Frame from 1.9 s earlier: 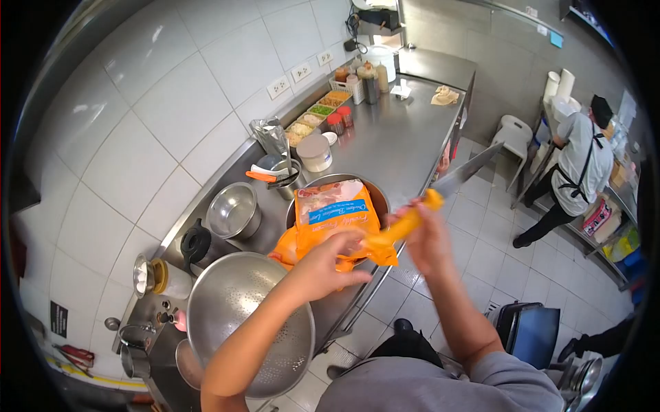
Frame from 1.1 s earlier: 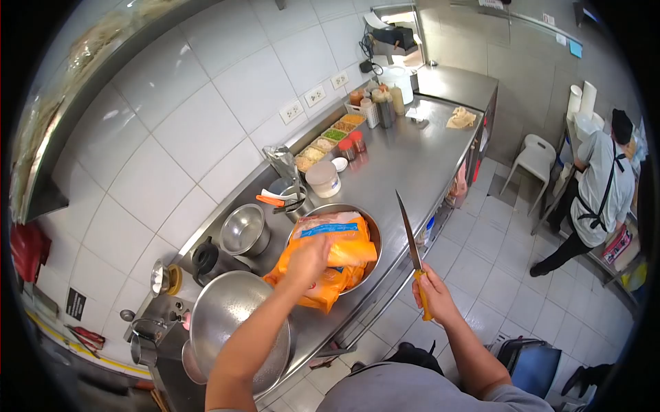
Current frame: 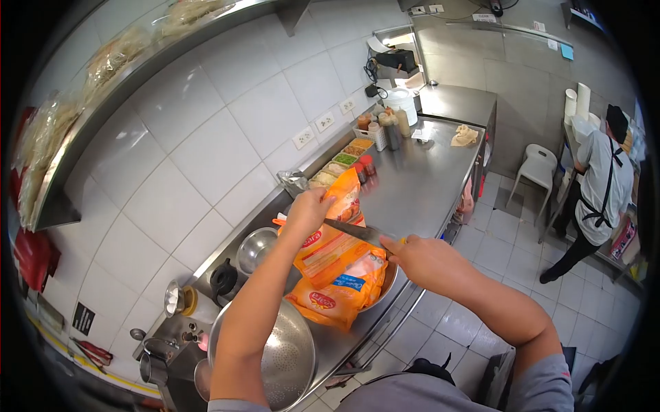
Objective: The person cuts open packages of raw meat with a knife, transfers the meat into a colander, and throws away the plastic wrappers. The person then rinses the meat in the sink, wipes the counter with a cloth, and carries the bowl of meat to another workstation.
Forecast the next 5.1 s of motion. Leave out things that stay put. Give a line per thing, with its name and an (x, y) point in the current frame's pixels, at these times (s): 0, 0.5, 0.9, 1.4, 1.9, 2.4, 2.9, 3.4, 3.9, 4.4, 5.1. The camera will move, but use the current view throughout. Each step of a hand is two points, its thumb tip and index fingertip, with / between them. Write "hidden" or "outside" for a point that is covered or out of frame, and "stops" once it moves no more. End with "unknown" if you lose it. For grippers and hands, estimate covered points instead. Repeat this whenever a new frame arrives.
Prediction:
yellow-handled knife: (369, 236) (359, 218) (342, 220) (358, 240) (346, 259) (327, 248) (318, 232) (310, 240) (297, 219) (399, 205) (382, 237)
orange plastic meat package: (330, 237) (326, 235) (319, 236) (318, 230) (327, 230) (331, 243) (329, 236) (330, 238) (316, 249) (308, 254) (309, 262)
left hand: (334, 197)/(324, 202) (325, 193)/(318, 194) (303, 195)/(296, 198) (305, 189)/(310, 192) (315, 184)/(318, 187) (321, 189)/(323, 193) (327, 213)/(315, 203) (326, 204)/(324, 212) (307, 221)/(310, 224) (280, 240)/(285, 244) (275, 253)/(284, 254)
right hand: (398, 259)/(388, 238) (360, 236)/(348, 215) (360, 237)/(350, 218) (376, 270)/(369, 244) (354, 284)/(357, 257) (344, 242)/(347, 218) (344, 244)/(350, 218) (343, 257)/(343, 231) (350, 220)/(338, 202) (434, 222)/(432, 202) (408, 258)/(406, 240)

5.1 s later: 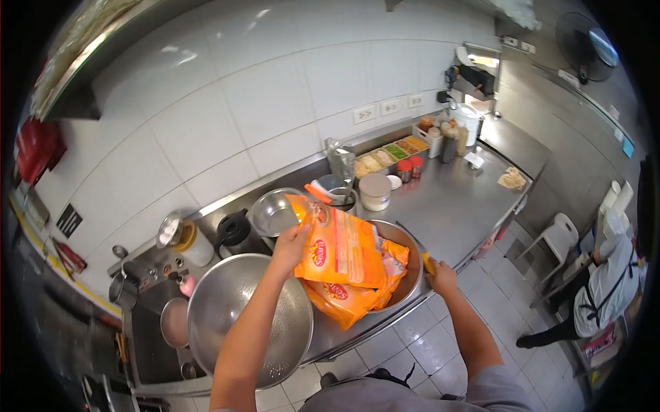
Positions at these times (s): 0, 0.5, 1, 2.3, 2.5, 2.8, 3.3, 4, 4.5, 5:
orange plastic meat package: (338, 247) (336, 251) (358, 252) (372, 266) (370, 262) (371, 260) (373, 260) (368, 263) (376, 262) (367, 264)
left hand: (306, 225)/(314, 229) (317, 211)/(325, 214) (344, 212)/(334, 212) (333, 241)/(324, 236) (333, 257)/(324, 252) (332, 241)/(328, 241) (336, 221)/(334, 223) (328, 238)/(323, 220) (336, 231)/(337, 229) (338, 234)/(338, 231)
right hand: (427, 276)/(431, 257) (321, 239)/(318, 216) (335, 258)/(344, 241) (340, 270)/(347, 261) (331, 277)/(336, 259) (328, 279)/(331, 267) (335, 271)/(337, 268) (336, 252)/(347, 229) (340, 245)/(348, 232) (342, 233)/(347, 233)

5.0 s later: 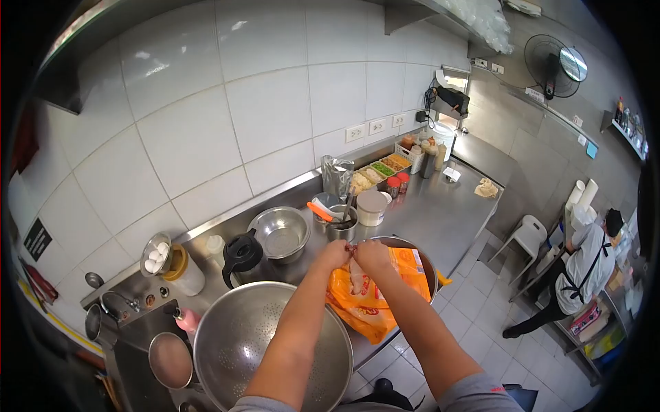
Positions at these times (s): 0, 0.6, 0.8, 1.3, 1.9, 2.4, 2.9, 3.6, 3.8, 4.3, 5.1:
orange plastic meat package: (384, 276) (382, 283) (382, 283) (389, 280) (378, 273) (407, 248) (400, 245) (402, 248) (401, 251) (389, 269) (387, 264)
slab of raw meat: hidden hidden hidden hidden (346, 264) (381, 236) (372, 243) (367, 246) (363, 250) (351, 276) (343, 268)
left hand: (351, 250)/(349, 247) (348, 262)/(345, 251) (352, 252)/(347, 246) (352, 241)/(349, 244) (343, 234)/(351, 236) (374, 215)/(380, 210) (383, 247)/(384, 245) (373, 242)/(369, 230) (362, 247)/(360, 235) (351, 263)/(339, 256) (384, 279)/(347, 265)
right hand: (359, 248)/(362, 248) (360, 246)/(359, 245) (359, 245)/(359, 244) (358, 239)/(357, 238) (356, 228)/(354, 228) (416, 242)/(410, 227) (409, 272)/(415, 260) (400, 284)/(407, 276) (396, 281)/(403, 276) (408, 268)/(414, 247) (411, 245)/(393, 246)

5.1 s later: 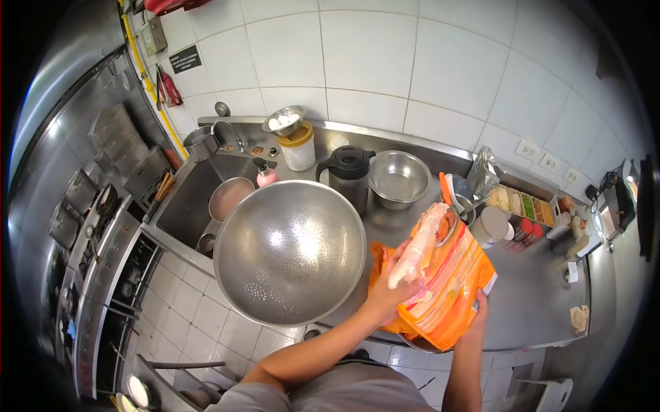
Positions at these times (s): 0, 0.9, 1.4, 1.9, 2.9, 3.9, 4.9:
orange plastic meat package: (443, 278) (308, 238) (291, 232) (283, 226) (290, 192) (181, 165) (162, 190)
slab of raw meat: (417, 249) (295, 265) (305, 279) (297, 256) (310, 267) stops
left hand: (420, 283)/(411, 242) (266, 222)/(268, 203) (287, 240)/(292, 211) (275, 185)/(283, 193) (252, 137)/(274, 140) (163, 168)/(167, 162) (158, 191)/(158, 188)
right hand: (479, 286)/(467, 272) (341, 221)/(351, 200) (280, 187)/(301, 191) (273, 167)/(283, 183) (308, 243)/(339, 206) (241, 186)/(243, 150) (194, 209)/(211, 205)

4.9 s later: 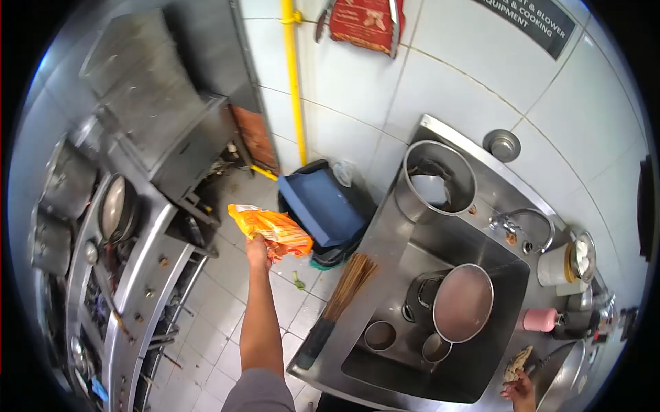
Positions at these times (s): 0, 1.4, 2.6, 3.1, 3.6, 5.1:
orange plastic meat package: (570, 392) (570, 392) (585, 379) hidden (551, 378) hidden
left hand: (261, 233)/(260, 223) (427, 368)/(426, 343) (568, 393)/(569, 389) unknown

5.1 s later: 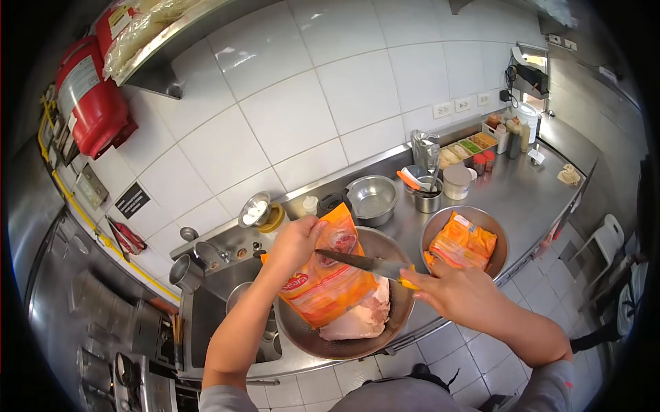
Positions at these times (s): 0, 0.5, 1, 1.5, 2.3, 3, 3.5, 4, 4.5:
yellow-handled knife: (379, 267) (339, 253) (362, 280) (382, 272) (373, 261) (364, 241) (505, 218) (513, 263) (507, 263)
orange plastic meat package: (324, 276) (328, 275) (342, 277) (326, 271) (323, 272) (345, 272) (318, 268) (315, 261) (315, 260)
left hand: (324, 222)/(316, 228) (333, 219)/(326, 225) (361, 233)/(349, 235) (326, 222)/(316, 230) (319, 238)/(308, 235) (351, 239)/(345, 231) (313, 240)/(311, 234) (305, 228)/(306, 231) (314, 223)/(316, 222)
right hand: (424, 298)/(410, 270) (347, 263)/(333, 244) (385, 292)/(366, 267) (427, 315)/(416, 279) (409, 292)/(395, 269) (371, 248)/(361, 228) (509, 244)/(518, 225) (511, 248)/(513, 238) (317, 262)/(314, 240)

